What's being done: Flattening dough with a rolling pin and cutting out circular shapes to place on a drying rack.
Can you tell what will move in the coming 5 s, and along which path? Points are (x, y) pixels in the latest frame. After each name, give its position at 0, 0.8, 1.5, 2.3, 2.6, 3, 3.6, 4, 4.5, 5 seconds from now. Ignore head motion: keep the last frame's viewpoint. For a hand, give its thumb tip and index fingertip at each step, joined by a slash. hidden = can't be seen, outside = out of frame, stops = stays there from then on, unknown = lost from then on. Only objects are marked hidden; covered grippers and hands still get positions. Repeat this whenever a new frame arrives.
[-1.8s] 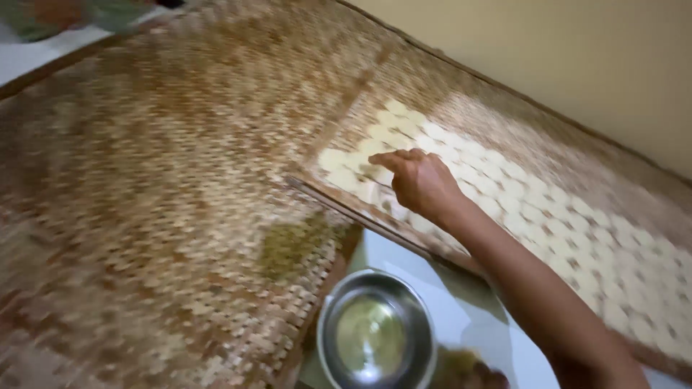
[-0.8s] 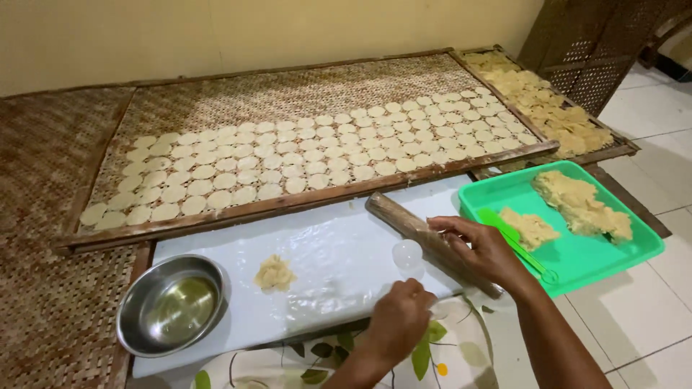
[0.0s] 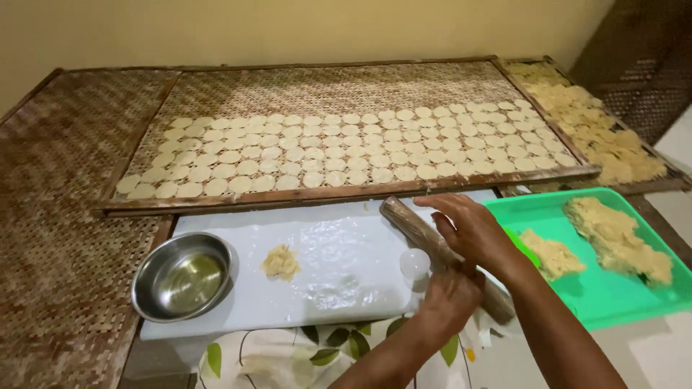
plastic-wrapped wooden rolling pin: (441, 253) (441, 253) (441, 253) (441, 253) (441, 253) (441, 253) (441, 253) (428, 242) (375, 253) (365, 254)
small piece of dough: (281, 263) (281, 263) (287, 264) (307, 264) (308, 259) (308, 259) (308, 259) (337, 260) (341, 249) (341, 249)
small translucent round cutter: (415, 264) (415, 264) (415, 264) (415, 264) (415, 264) (412, 257) (437, 232) (453, 216) stops
left hand: (467, 292)/(471, 287) (279, 289)/(274, 254) (273, 265)/(282, 253) (298, 256)/(295, 229) (288, 254)/(296, 238) (280, 261)/(291, 245) (288, 260)/(285, 239) (346, 273)/(330, 237) (327, 260)/(314, 248) (332, 237)/(325, 206)
right hand: (436, 218)/(421, 201) (369, 221)/(366, 221) (323, 251)/(319, 247) (518, 196)/(510, 186) (474, 220)/(471, 205) (413, 271)/(402, 248) (441, 235)/(444, 209) (437, 268)/(442, 223) (387, 278)/(380, 229) (367, 259)/(360, 231)

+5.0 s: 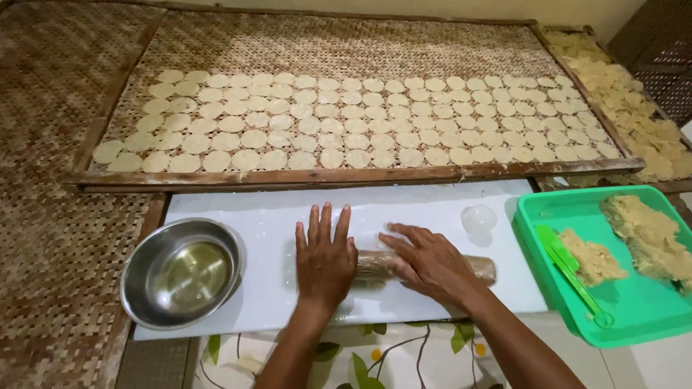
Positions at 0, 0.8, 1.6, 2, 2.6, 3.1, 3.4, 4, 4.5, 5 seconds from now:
plastic-wrapped wooden rolling pin: (391, 266) (397, 296) (390, 314) (385, 275) (383, 229) (384, 290) (386, 311) (383, 245) (365, 245) (370, 255)
left hand: (351, 241)/(346, 206) (359, 274)/(341, 244) (337, 319)/(334, 274) (354, 292)/(333, 262) (347, 229)/(335, 193) (353, 298)/(327, 260) (340, 304)/(328, 268) (334, 262)/(301, 232) (329, 261)/(298, 231) (329, 278)/(304, 243)
right hand: (392, 269)/(382, 236) (394, 274)/(388, 237) (417, 309)/(407, 259) (408, 296)/(404, 251) (406, 232)/(400, 202) (411, 294)/(414, 251) (451, 248)/(450, 219) (379, 244)/(379, 235) (389, 292)/(377, 277) (419, 294)/(396, 279)

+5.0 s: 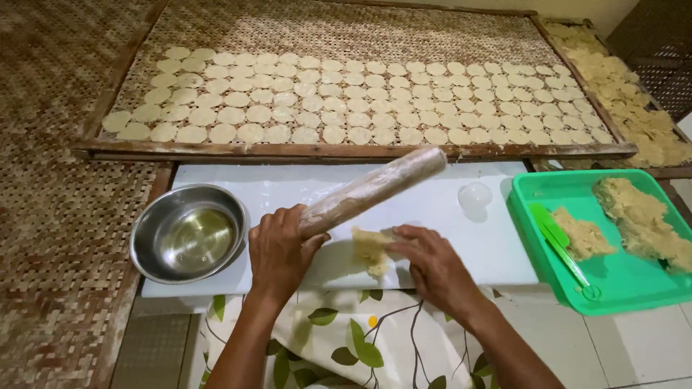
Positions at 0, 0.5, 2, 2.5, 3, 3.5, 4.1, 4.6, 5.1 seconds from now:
plastic-wrapped wooden rolling pin: (361, 197) (373, 228) (368, 184) (365, 195) (366, 230) (372, 244) (373, 221) (376, 244) (374, 219)
small piece of dough: (372, 251) (369, 255) (365, 243) (369, 236) (366, 224) stops
left hand: (326, 241)/(303, 207) (332, 255)/(320, 218) (330, 230)/(308, 193) (327, 239)/(305, 203) (321, 257)/(311, 218) (344, 229)/(328, 206) (337, 203)/(329, 171) (342, 248)/(324, 216) (341, 193)/(327, 159)
right hand: (411, 260)/(389, 245) (433, 248)/(419, 229) (378, 283)/(378, 256) (382, 238)/(384, 226) (431, 230)/(422, 215) (415, 225)/(406, 203) (406, 198)/(400, 173) (416, 241)/(422, 207) (406, 196)/(404, 168)

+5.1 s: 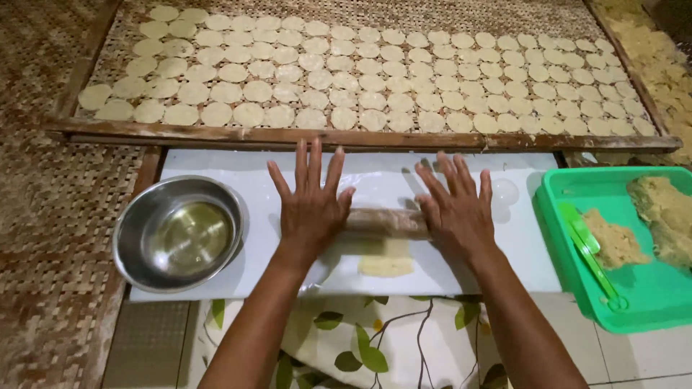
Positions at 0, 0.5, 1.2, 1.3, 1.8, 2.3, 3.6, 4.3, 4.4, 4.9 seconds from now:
plastic-wrapped wooden rolling pin: (386, 224) (384, 207) (385, 228) (385, 231) (386, 258) (385, 252) (382, 259) (388, 229) (385, 247) (381, 222)
left hand: (351, 193)/(337, 155) (350, 175)/(343, 132) (349, 217)/(334, 187) (348, 223)/(333, 193) (346, 276)/(336, 233) (329, 263)/(337, 217) (345, 262)/(326, 221) (343, 256)/(339, 204) (341, 267)/(338, 216) (350, 205)/(331, 162)
right hand: (422, 199)/(421, 167) (413, 176)/(411, 143) (421, 209)/(419, 179) (422, 214)/(422, 184) (421, 267)/(430, 226) (432, 285)/(424, 226) (417, 259)/(419, 218) (435, 263)/(428, 208) (429, 276)/(424, 223) (413, 200)/(410, 168)

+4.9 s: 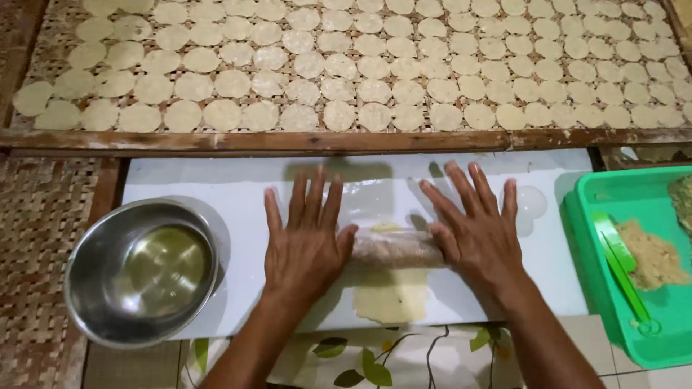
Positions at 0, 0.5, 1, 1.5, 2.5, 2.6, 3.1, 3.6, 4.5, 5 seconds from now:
plastic-wrapped wooden rolling pin: (391, 250) (394, 234) (389, 264) (394, 314) (392, 317) (392, 307) (381, 214) (386, 242) (398, 304) (401, 306)
left hand: (355, 228)/(335, 179) (355, 201)/(344, 149) (350, 262)/(325, 219) (348, 344)/(332, 294) (353, 330)/(345, 273) (363, 315)/(342, 255) (349, 149)/(338, 99) (348, 205)/(337, 152) (354, 302)/(336, 257) (331, 296)/(356, 251)
right hand: (430, 224)/(427, 184) (425, 199)/(422, 160) (427, 256)/(428, 212) (431, 350)/(448, 286) (423, 328)/(432, 280) (424, 312)/(435, 266) (410, 165)/(412, 126) (413, 205)/(409, 167) (420, 307)/(437, 255) (437, 308)/(428, 259)

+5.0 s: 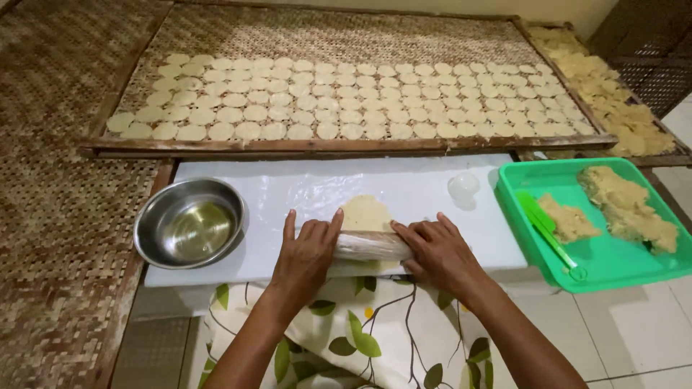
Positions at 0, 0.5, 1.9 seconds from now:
plastic-wrapped wooden rolling pin: (373, 245) (453, 209) (444, 207)
small translucent round cutter: (463, 185) (463, 185) (342, 208)
left hand: (322, 253)/(337, 210) (296, 236)/(306, 186) (297, 231)/(298, 194)
right hand: (408, 263)/(395, 222) (468, 238)/(475, 206) (354, 218)/(331, 193)

